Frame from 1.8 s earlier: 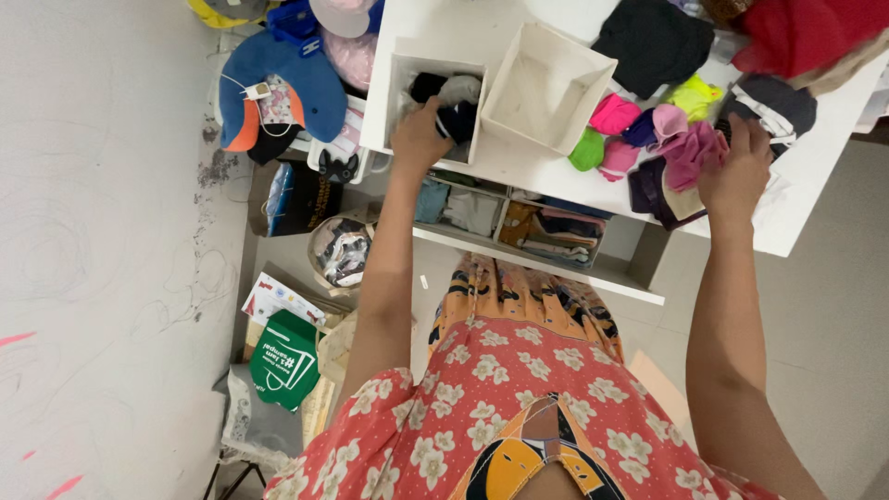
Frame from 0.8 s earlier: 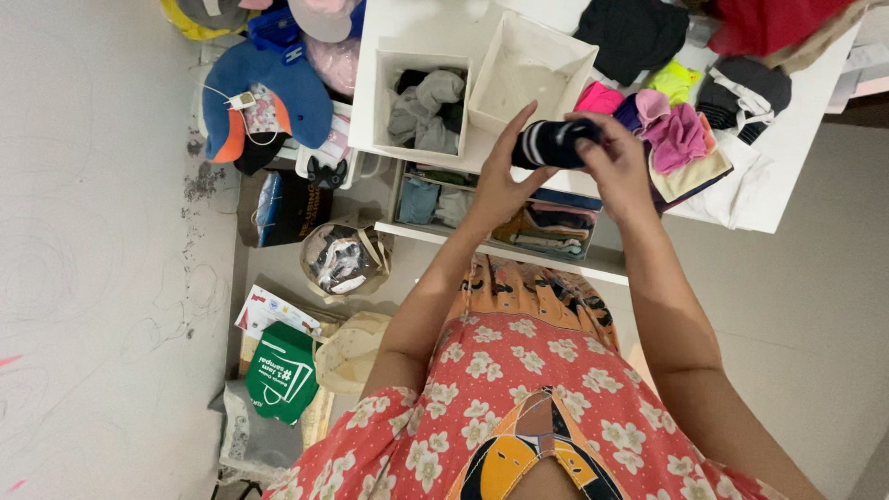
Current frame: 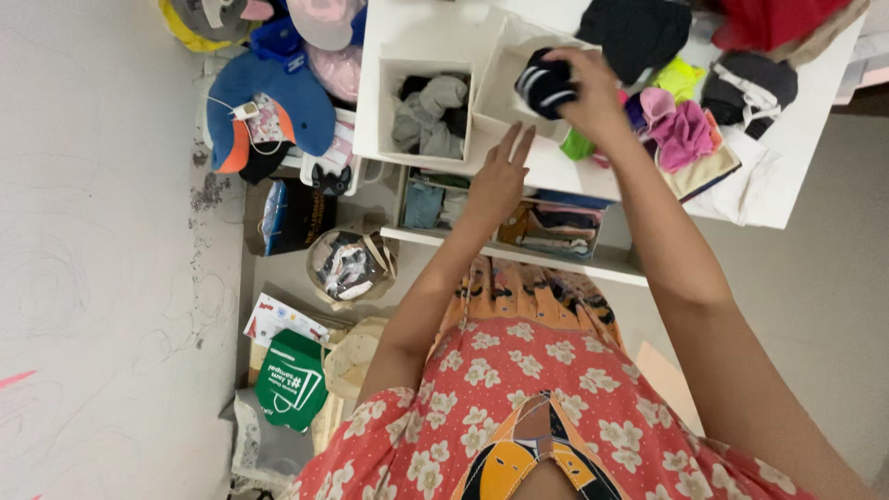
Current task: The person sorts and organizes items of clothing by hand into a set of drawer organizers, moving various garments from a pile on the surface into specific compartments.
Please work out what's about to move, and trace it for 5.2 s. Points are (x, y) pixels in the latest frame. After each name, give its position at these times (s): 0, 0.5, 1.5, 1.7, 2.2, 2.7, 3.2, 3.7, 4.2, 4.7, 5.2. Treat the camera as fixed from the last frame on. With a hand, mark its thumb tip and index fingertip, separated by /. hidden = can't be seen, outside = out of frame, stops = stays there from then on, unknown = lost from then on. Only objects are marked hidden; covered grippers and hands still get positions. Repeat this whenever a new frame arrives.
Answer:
white fabric organizer box: (425, 111) (425, 111) (425, 111) (424, 108) (413, 96) (782, 52) (694, 42) (736, 29) outside outside outside
black socks with white stripes: (547, 83) (507, 98) (529, 91) stops
light grey rolled socks: hidden (448, 98) (551, 81) (541, 78) (579, 149) (844, 141) (819, 97) (795, 106) (838, 68) outside (786, 134)
left hand: (526, 174)/(531, 130) (530, 175)/(542, 129) (511, 132)/(503, 76) (493, 141)/(461, 96) (430, 164)/(442, 159) (687, 81)/(698, 62) (589, 70)/(625, 57) (591, 19)/(639, 12) (640, 24)/(645, 55) outside (359, 104)/(353, 89)
right hand: (552, 98)/(550, 57) (519, 121)/(504, 101) (538, 101)/(561, 63) (539, 93)/(554, 64) (554, 158)/(568, 138) (816, 137)/(826, 98) (771, 93)/(785, 72) (752, 96)/(763, 84) (767, 74)/(807, 20) (820, 43)/outside (750, 135)/(786, 110)

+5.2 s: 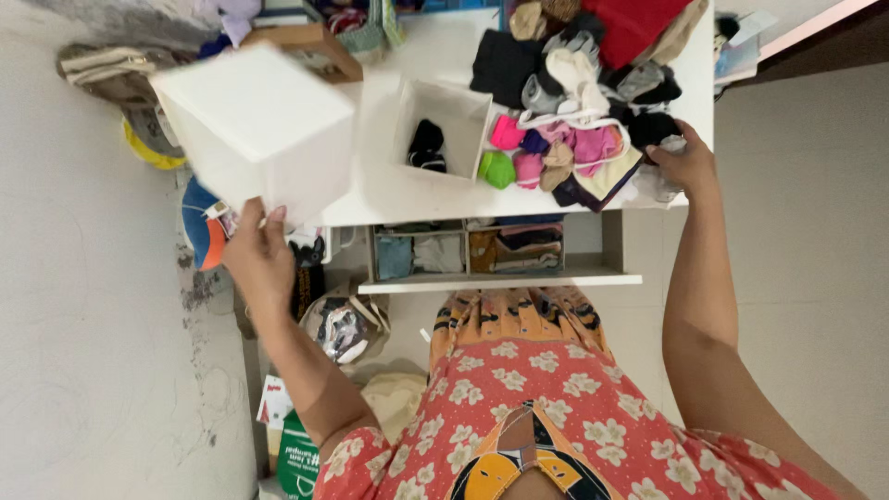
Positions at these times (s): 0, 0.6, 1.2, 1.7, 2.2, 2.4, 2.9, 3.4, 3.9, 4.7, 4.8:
white fabric organizer box: (257, 132) (311, 197) (310, 208) stops
white fabric organizer box: (442, 131) (442, 131) (470, 146) (438, 157) stops
light grey rolled socks: (670, 147) (609, 139) (453, 135) (437, 146) stops
beige sock: (557, 164) (557, 164) (557, 164) (557, 164) (584, 185) (603, 180) (691, 115) (611, 149) (574, 234) (552, 255) (556, 247)
beige sock: (528, 21) (528, 21) (528, 21) (528, 21) (528, 21) (556, 42) (556, 35) (534, 177) (534, 213) (539, 230) (546, 229)
left hand: (276, 216)/(270, 205) (368, 224)/(337, 194) (451, 198)/(462, 189) (458, 209)/(454, 189) (503, 129)/(498, 107) (540, 66)/(541, 47) (544, 43)/(538, 38) (522, 187)/(524, 163) (522, 205)/(527, 189) (529, 218)/(531, 200) (515, 216)/(522, 207)
right hand: (651, 151)/(676, 123) (618, 134)/(623, 107) (468, 138)/(461, 129) (548, 77)/(543, 66) (584, 195)/(595, 190) (610, 196)/(621, 192) (662, 183)/(665, 139) (601, 172)/(598, 160) (568, 224)/(552, 199) (590, 230)/(572, 221) (609, 215)/(592, 200)

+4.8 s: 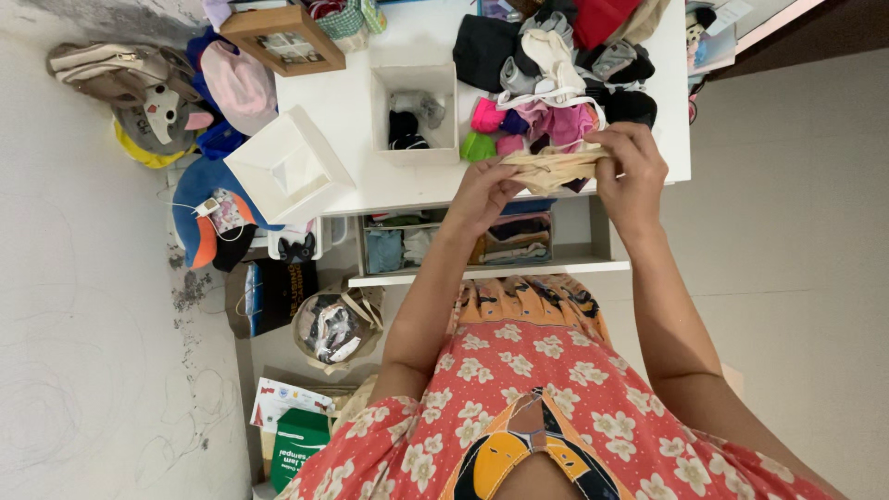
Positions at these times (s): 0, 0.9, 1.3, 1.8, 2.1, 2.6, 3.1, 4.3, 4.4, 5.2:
white fabric organizer box: (415, 111) (415, 111) (415, 111) (415, 111) (415, 111) (415, 111) (415, 111) (459, 112) (465, 113) (463, 120)
beige sock: (556, 169) (540, 194) (507, 187) (494, 204) (488, 197) (511, 192) (521, 163) (475, 148) stops
beige sock: (545, 169) (541, 194) (509, 187) (496, 204) (490, 197) (513, 192) (523, 164) hidden hidden hidden
green rolled socks: (478, 146) (478, 146) (478, 146) (478, 146) (478, 146) (478, 146) (478, 146) (478, 146) (478, 146) (454, 130)
left hand: (514, 171)/(521, 163) (518, 190)/(534, 177) (484, 170)/(497, 175) (472, 172)/(487, 173) (473, 172)/(486, 172) (487, 175)/(521, 183) (512, 192)/(503, 171) (457, 169)/(441, 145) (461, 169)/(441, 146) (455, 172)/(450, 158)
right hand: (607, 160)/(590, 144) (545, 175)/(545, 154) (519, 202)/(512, 157) (517, 205)/(506, 205) (498, 198)/(497, 186) (523, 201)/(509, 180) (519, 164)/(530, 150) (501, 101)/(494, 88) (537, 112)/(537, 104) (461, 141)/(456, 115)

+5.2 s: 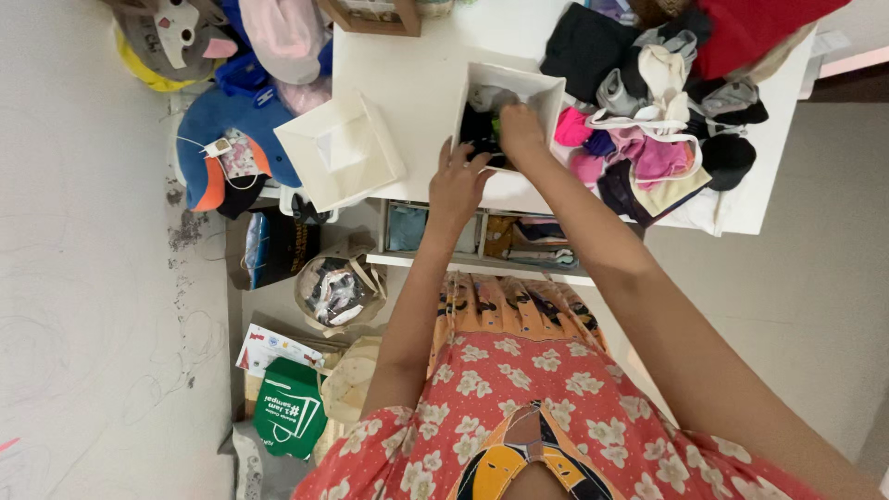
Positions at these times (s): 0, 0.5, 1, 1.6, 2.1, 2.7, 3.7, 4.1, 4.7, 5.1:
white fabric organizer box: (510, 117) (505, 113) (505, 113) (505, 113) (505, 113) (505, 113) (516, 109) (520, 109) (518, 109) (533, 126)
green rolled socks: (499, 126) (499, 119) (497, 124) (489, 117) (496, 121) (504, 127) (516, 139) stops
pink rolled socks: (585, 167) (581, 169) (517, 114) (529, 136) stops
neon pink rolled socks: (572, 128) (572, 128) (568, 124) (563, 121) (508, 97) (541, 109) stops
navy rolled socks: (599, 142) (599, 142) (599, 142) hidden hidden (610, 140) (517, 91) (523, 92) (483, 100) (501, 101)
left hand: (491, 172)/(488, 156) (508, 180)/(512, 133) (516, 172)/(501, 150) (513, 177)/(524, 134) (514, 177)/(510, 153) (516, 178)/(510, 160) (501, 96)/(500, 88) (492, 93)/(492, 74) (508, 116)/(502, 119) (513, 138)/(506, 131)
right hand: (498, 136)/(498, 107) (585, 173)/(603, 155) (528, 130)/(539, 100) (573, 127)/(573, 112) (528, 109)/(530, 99) (597, 166)/(593, 156) (531, 100)/(517, 86) (537, 98)/(526, 83) (487, 88)/(474, 81) (552, 110)/(540, 96)

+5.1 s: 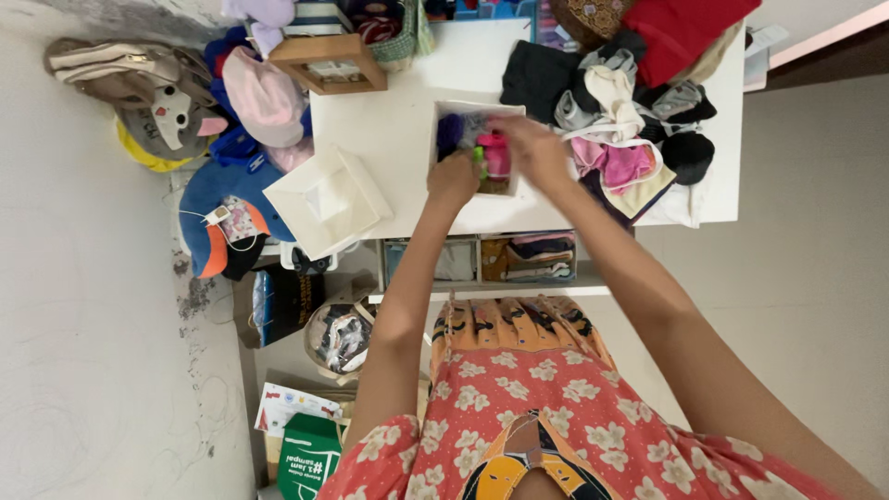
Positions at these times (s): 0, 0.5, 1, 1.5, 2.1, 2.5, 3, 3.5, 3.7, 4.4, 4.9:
grey ankle sock bundle: (574, 110) (554, 109) (430, 163) (436, 175) stops
white strappy garment: (614, 128) (614, 128) (614, 128) (579, 143) (610, 89) (648, 81) (597, 123) (640, 155) (654, 165) (646, 169) (646, 169)
grey and black socks: (681, 101) (681, 101) (681, 101) (681, 101) (681, 101) (681, 101) (681, 101) (681, 101) (681, 101) (685, 69) (677, 185)
left hand: (480, 163)/(474, 158) (429, 163)/(428, 149) (434, 177)/(431, 147) (479, 185)/(485, 164) (507, 230)/(520, 216) (507, 224)/(517, 211) (522, 208)/(524, 183) (538, 204)/(540, 177) (537, 206)/(541, 183) (508, 201)/(513, 188) (501, 205)/(506, 194)
right hand: (509, 135)/(495, 124) (557, 110)/(573, 93) (449, 166)/(441, 147) (553, 180)/(553, 171) (648, 78)/(652, 66) (702, 48)/(685, 45) (641, 73)/(640, 68) unknown

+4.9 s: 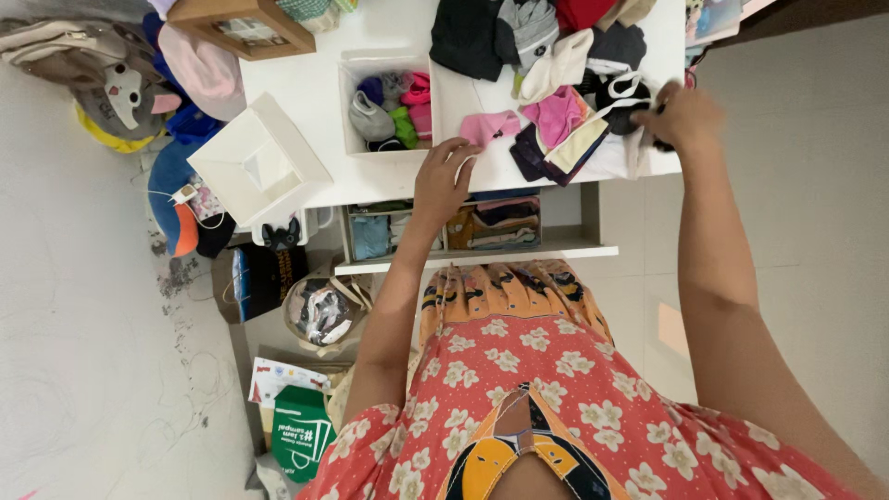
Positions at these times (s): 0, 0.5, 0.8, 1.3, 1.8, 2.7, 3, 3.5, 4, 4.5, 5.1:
white fabric organizer box: (389, 106) (389, 106) (389, 106) (389, 106) (389, 106) (389, 106) (389, 106) (404, 76) (411, 84) (396, 89) (381, 93)
white strappy garment: (618, 118) (625, 118) (611, 117) (623, 97) (633, 88) stops
black rolled socks: (626, 106) (622, 84) (559, 99) (506, 123) (397, 96) (390, 85) (404, 83) stops
grey and black socks: (658, 128) (656, 99) (621, 105) (668, 52) (540, 11) (388, 52) stops
dark and light grey striped socks: (528, 28) (528, 28) (528, 28) (528, 28) (528, 28) outside outside (406, 109) (418, 113) stops
pink underwear: (556, 115) (556, 115) (556, 115) (556, 115) (556, 115) (556, 115) (556, 115) (556, 115) (556, 115) (615, 73) (612, 40)
left hand: (472, 161)/(476, 149) (482, 168)/(488, 157) (549, 133)/(542, 109) (501, 124)/(495, 111) (417, 101)/(387, 81) (413, 100)/(387, 89) (403, 108)/(376, 71) (408, 118)/(373, 66) (393, 131)/(372, 84) (372, 138)/(346, 81) (479, 139)/(484, 121)
right hand: (630, 129)/(658, 101) (647, 92)/(652, 70) (613, 92)/(602, 75) (643, 47)/(635, 30) (546, 27)/outside (522, 42)/outside outside (442, 129)/(422, 128) (442, 127)/(434, 127) (550, 104)/(555, 79) (635, 39)/(647, 34)

